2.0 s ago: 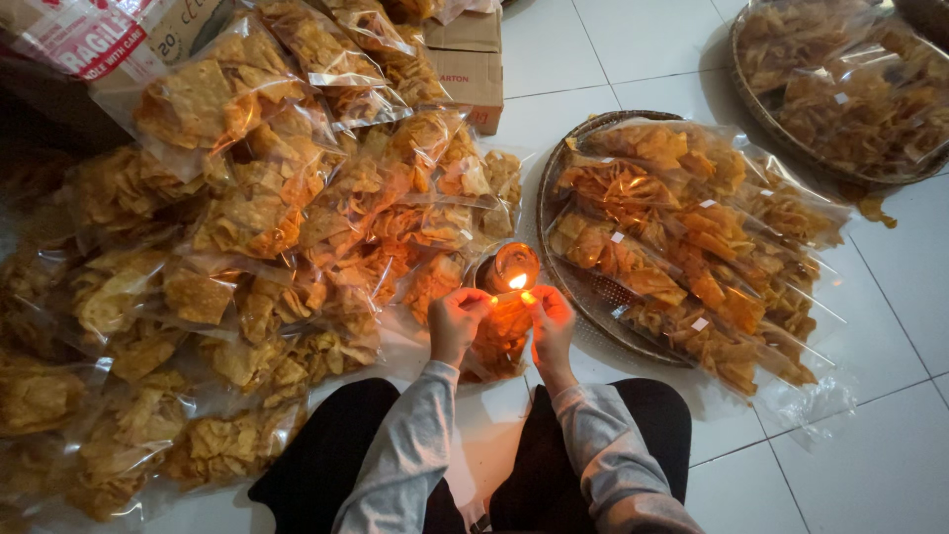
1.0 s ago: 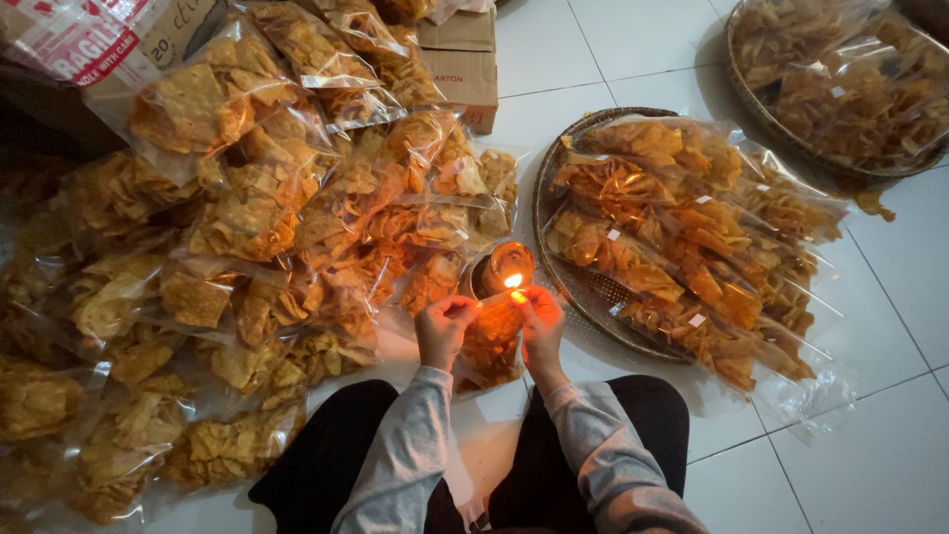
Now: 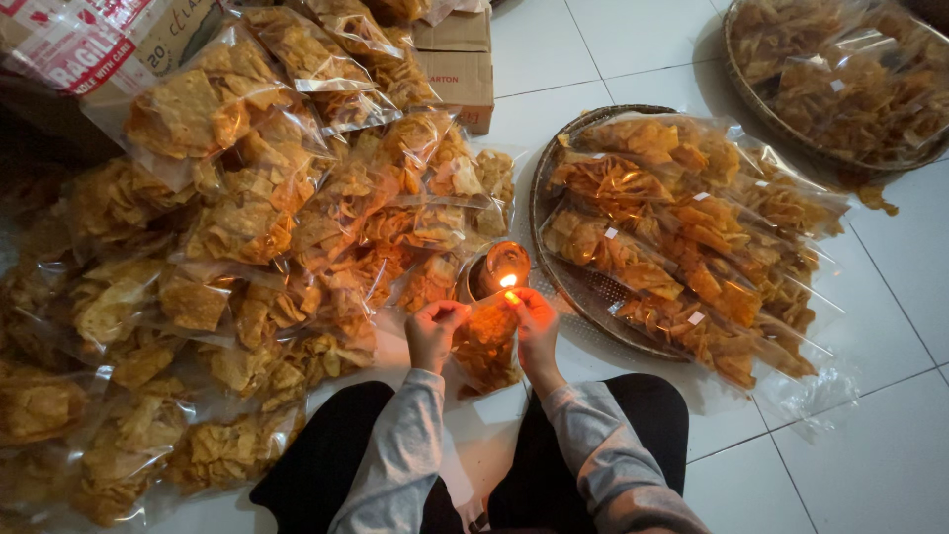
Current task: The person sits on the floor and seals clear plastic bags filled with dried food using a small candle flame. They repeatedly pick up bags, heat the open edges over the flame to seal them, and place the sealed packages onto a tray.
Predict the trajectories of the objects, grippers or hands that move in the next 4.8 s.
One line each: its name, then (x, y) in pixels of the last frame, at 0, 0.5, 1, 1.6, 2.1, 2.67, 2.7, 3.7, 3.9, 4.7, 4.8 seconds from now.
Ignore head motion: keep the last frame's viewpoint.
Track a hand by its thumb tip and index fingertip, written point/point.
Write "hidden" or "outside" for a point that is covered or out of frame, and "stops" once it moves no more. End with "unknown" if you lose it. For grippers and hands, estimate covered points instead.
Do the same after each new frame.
clear plastic bag of golden chips: (485, 343) (500, 335) (507, 335) (514, 329) (517, 330) (522, 328) (522, 328) (530, 328) stops
left hand: (464, 308)/(462, 309) (490, 311)/(485, 304) (493, 315)/(489, 309) (498, 300)/(494, 296) (496, 297)/(492, 293) (499, 296)/(494, 295) (500, 296)/(494, 296) (501, 297)/(497, 295) stops
right hand: (512, 299)/(508, 296) (531, 310)/(540, 289) (554, 302)/(554, 296) (540, 294)/(534, 291) (551, 287)/(542, 288) (561, 289)/(553, 291) (562, 289)/(554, 291) (577, 292)/(567, 296) (580, 293)/(571, 297) (587, 297)/(578, 299) (588, 299)/(581, 300)

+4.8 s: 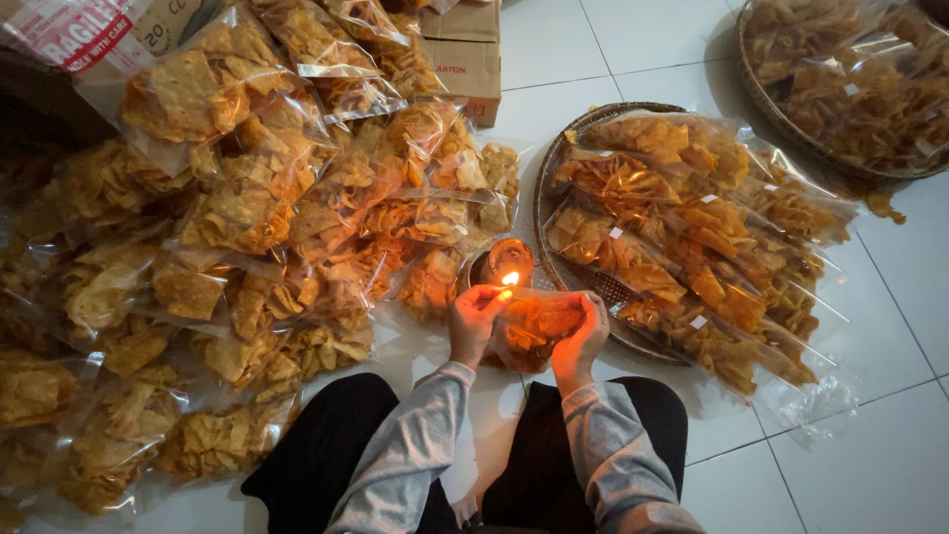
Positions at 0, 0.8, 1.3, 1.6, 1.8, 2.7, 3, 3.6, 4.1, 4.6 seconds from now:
clear plastic bag of golden chips: (535, 328) (543, 332) (541, 342) (543, 356) (539, 360) (319, 369) (49, 270) (4, 183) stops
left hand: (506, 295)/(503, 292) (507, 301)/(506, 299) (518, 318)/(514, 315) (512, 321)/(509, 319) (514, 323)/(509, 317) (267, 366)/(281, 347) (26, 284)/outside (208, 174)/(209, 170) (500, 322)/(492, 296) (528, 358)/(526, 346)
right hand: (588, 298)/(581, 299) (609, 303)/(613, 299) (547, 317)/(550, 309) (578, 326)/(580, 325) (586, 323)/(585, 318) (658, 291)/(642, 293) (658, 283)/(641, 283) (669, 280)/(635, 277) (696, 309)/(749, 320) (636, 273)/(697, 256)

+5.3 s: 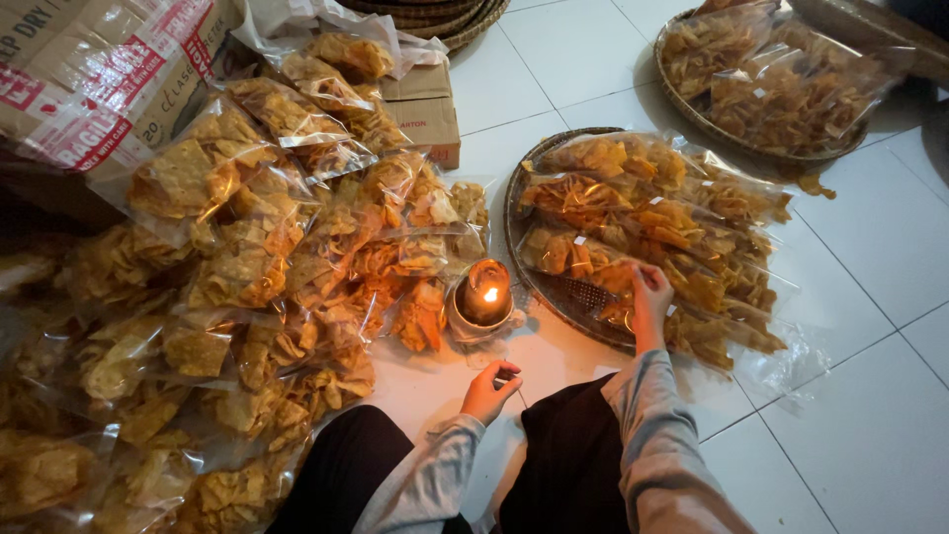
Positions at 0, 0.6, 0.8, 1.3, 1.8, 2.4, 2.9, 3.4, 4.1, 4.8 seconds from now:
clear plastic bag of chips with small white label: (586, 263) (609, 283) (594, 331) (525, 372) (539, 377) (510, 372) (506, 382) (502, 377) (495, 360) (498, 358)
left hand: (523, 377)/(520, 367) (542, 394)/(530, 366) (557, 407)/(528, 354) (554, 395)/(504, 355) (550, 393)/(518, 353) (509, 409)/(502, 348) (518, 421)/(479, 333) (519, 413)/(514, 358) (506, 377)/(496, 336) (508, 393)/(491, 337)
right hand: (632, 250)/(633, 251) (639, 262)/(647, 257) (633, 281)/(642, 276) (537, 372)/(540, 365) (605, 342)/(605, 322) (511, 414)/(500, 370) (497, 396)/(492, 349) (503, 402)/(503, 355) (502, 404)/(509, 331) (500, 409)/(512, 334)

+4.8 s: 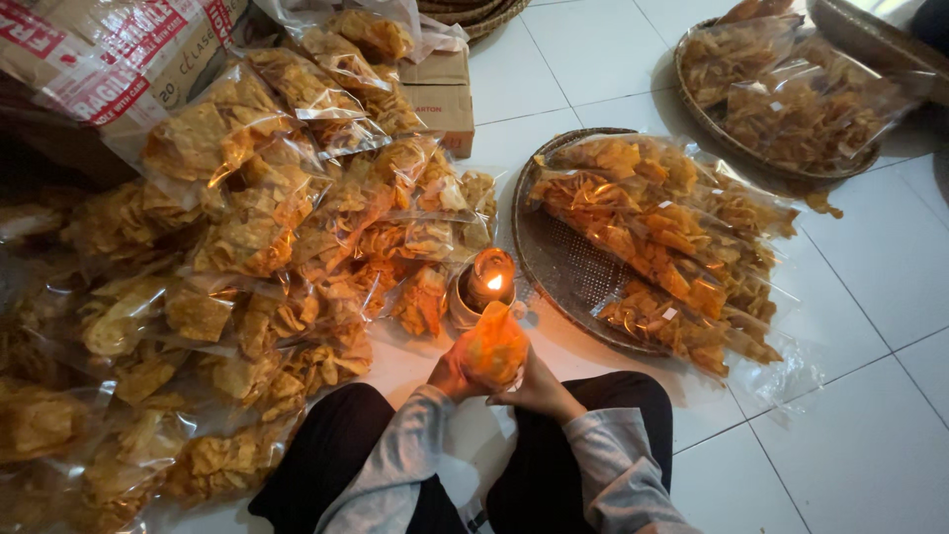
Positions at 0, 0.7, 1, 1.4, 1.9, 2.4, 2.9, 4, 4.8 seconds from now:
clear plastic bag of chips with small white label: (494, 350) (495, 369) (496, 370) (494, 367) (490, 363) (496, 357) (492, 354) (500, 368) (496, 348)
left hand: (501, 386)/(488, 330) (498, 391)/(494, 343) (498, 385)/(493, 342) (489, 361)/(492, 334) (516, 383)/(496, 333) (495, 387)/(485, 335) (497, 386)/(476, 323) (493, 397)/(483, 329) (498, 396)/(477, 322)
right hand: (491, 401)/(509, 328) (490, 384)/(506, 332) (493, 382)/(507, 331) (492, 392)/(512, 329) (502, 384)/(505, 348) (493, 397)/(499, 340) (494, 386)/(509, 335) (493, 392)/(499, 341) (491, 383)/(504, 335)

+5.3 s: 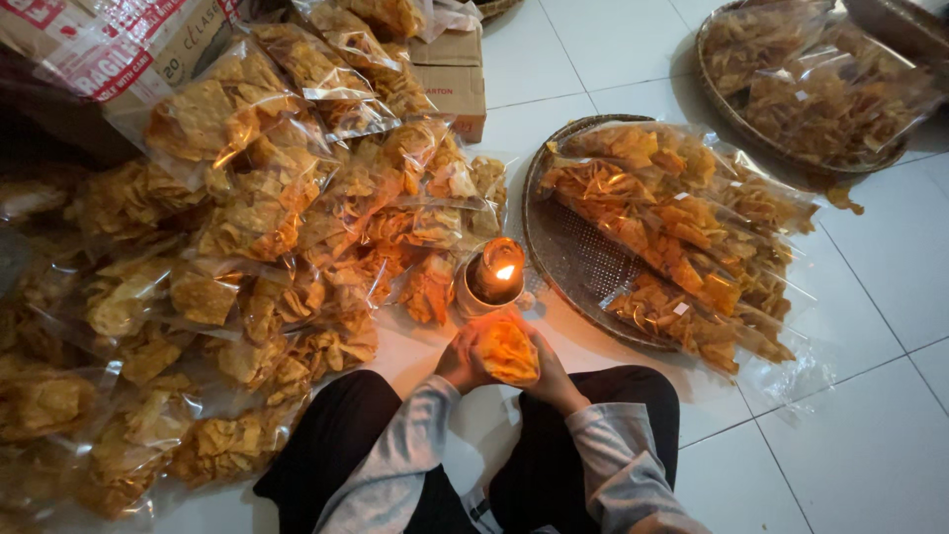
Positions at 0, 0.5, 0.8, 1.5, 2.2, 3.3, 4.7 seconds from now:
left hand: (508, 375)/(494, 317) (495, 357)/(493, 327) (504, 365)/(494, 309) (507, 372)/(478, 319) (497, 358)/(481, 311) (509, 380)/(496, 324) (504, 354)/(490, 307)
right hand: (496, 377)/(513, 314) (495, 396)/(496, 331) (498, 394)/(502, 334) (549, 385)/(557, 308) (562, 335)/(572, 295) (505, 380)/(508, 325) (535, 335)/(535, 328)

